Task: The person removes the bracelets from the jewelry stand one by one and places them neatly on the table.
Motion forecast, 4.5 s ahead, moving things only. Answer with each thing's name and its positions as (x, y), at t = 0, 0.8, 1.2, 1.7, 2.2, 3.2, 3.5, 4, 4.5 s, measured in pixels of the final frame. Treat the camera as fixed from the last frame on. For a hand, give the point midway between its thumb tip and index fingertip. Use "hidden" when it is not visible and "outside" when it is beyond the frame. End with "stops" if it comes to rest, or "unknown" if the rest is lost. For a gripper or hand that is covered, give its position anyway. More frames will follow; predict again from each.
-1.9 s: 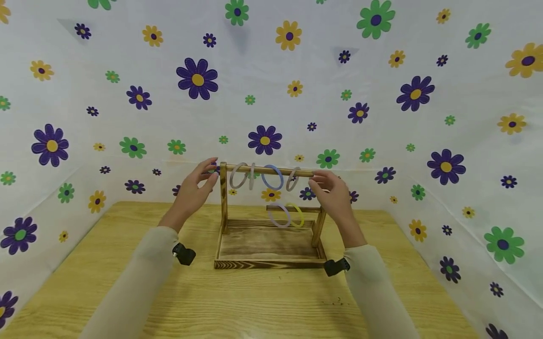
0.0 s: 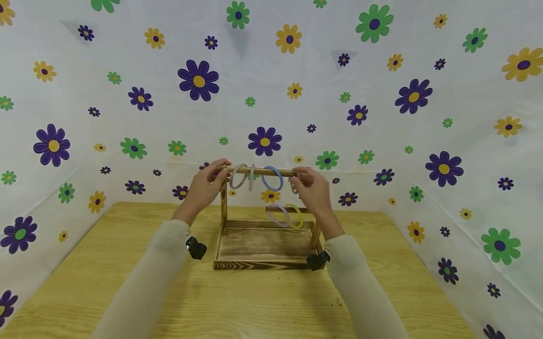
gray-brown bracelet: (294, 182) (296, 182) (297, 183) (298, 183) (299, 184) (311, 185) (319, 188) (329, 194) (337, 203)
right hand: (293, 174) (297, 173) (299, 174) (301, 174) (303, 173) (317, 175) (325, 178) (336, 185) (345, 195)

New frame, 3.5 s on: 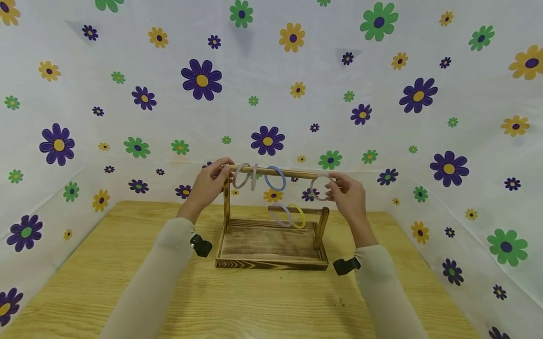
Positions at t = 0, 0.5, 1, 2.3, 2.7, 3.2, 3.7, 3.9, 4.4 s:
gray-brown bracelet: (322, 187) (332, 194) (340, 203) (347, 228) (346, 232) (346, 237) (345, 245) stops
right hand: (328, 178) (339, 185) (348, 195) (354, 218) (351, 221) (351, 226) (350, 233) stops

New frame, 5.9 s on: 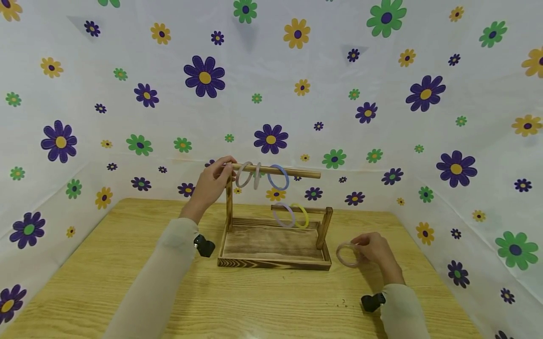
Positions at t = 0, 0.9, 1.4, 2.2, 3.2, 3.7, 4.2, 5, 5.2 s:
right hand: (353, 242) (353, 247) (353, 248) (353, 249) (356, 238) (352, 214) (335, 193) (315, 180) (311, 179)

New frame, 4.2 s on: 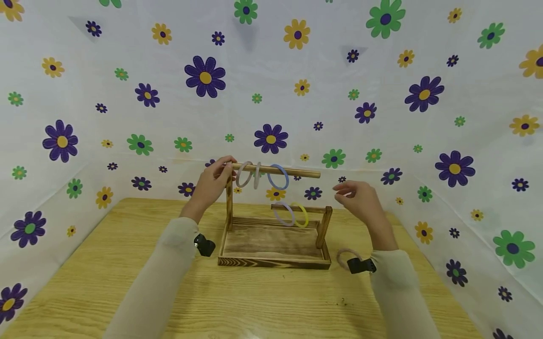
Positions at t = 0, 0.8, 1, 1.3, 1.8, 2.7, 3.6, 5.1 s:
right hand: (335, 192) (315, 180) (311, 178) (304, 177) (294, 176) (286, 173) (284, 173) (291, 173)

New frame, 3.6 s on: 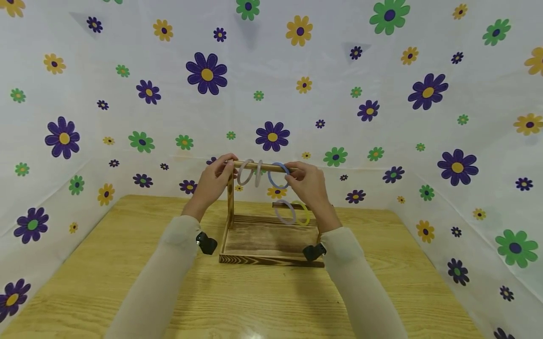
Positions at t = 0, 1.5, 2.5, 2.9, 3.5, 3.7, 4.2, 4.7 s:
blue bracelet: (279, 175) (285, 176) (294, 177) (299, 178) (308, 179) (310, 179) (315, 180) (321, 181)
right hand: (286, 171) (293, 171) (303, 172) (308, 172) (316, 172) (318, 173) (324, 174) (331, 175)

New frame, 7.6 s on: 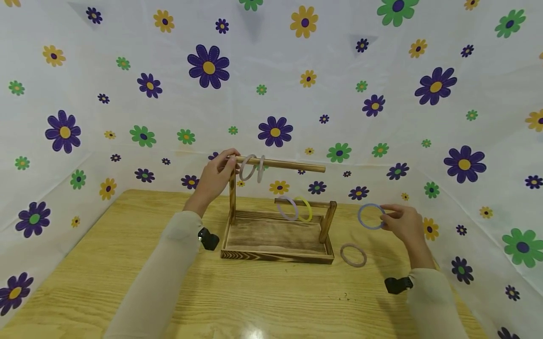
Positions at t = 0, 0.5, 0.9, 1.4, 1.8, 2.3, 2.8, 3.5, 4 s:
blue bracelet: (371, 217) (377, 224) (381, 231) (384, 236) (385, 240) (386, 244) (387, 247) stops
right hand: (378, 210) (384, 219) (389, 224) (392, 229) (393, 232) (394, 236) (395, 239) (396, 242) (394, 243)

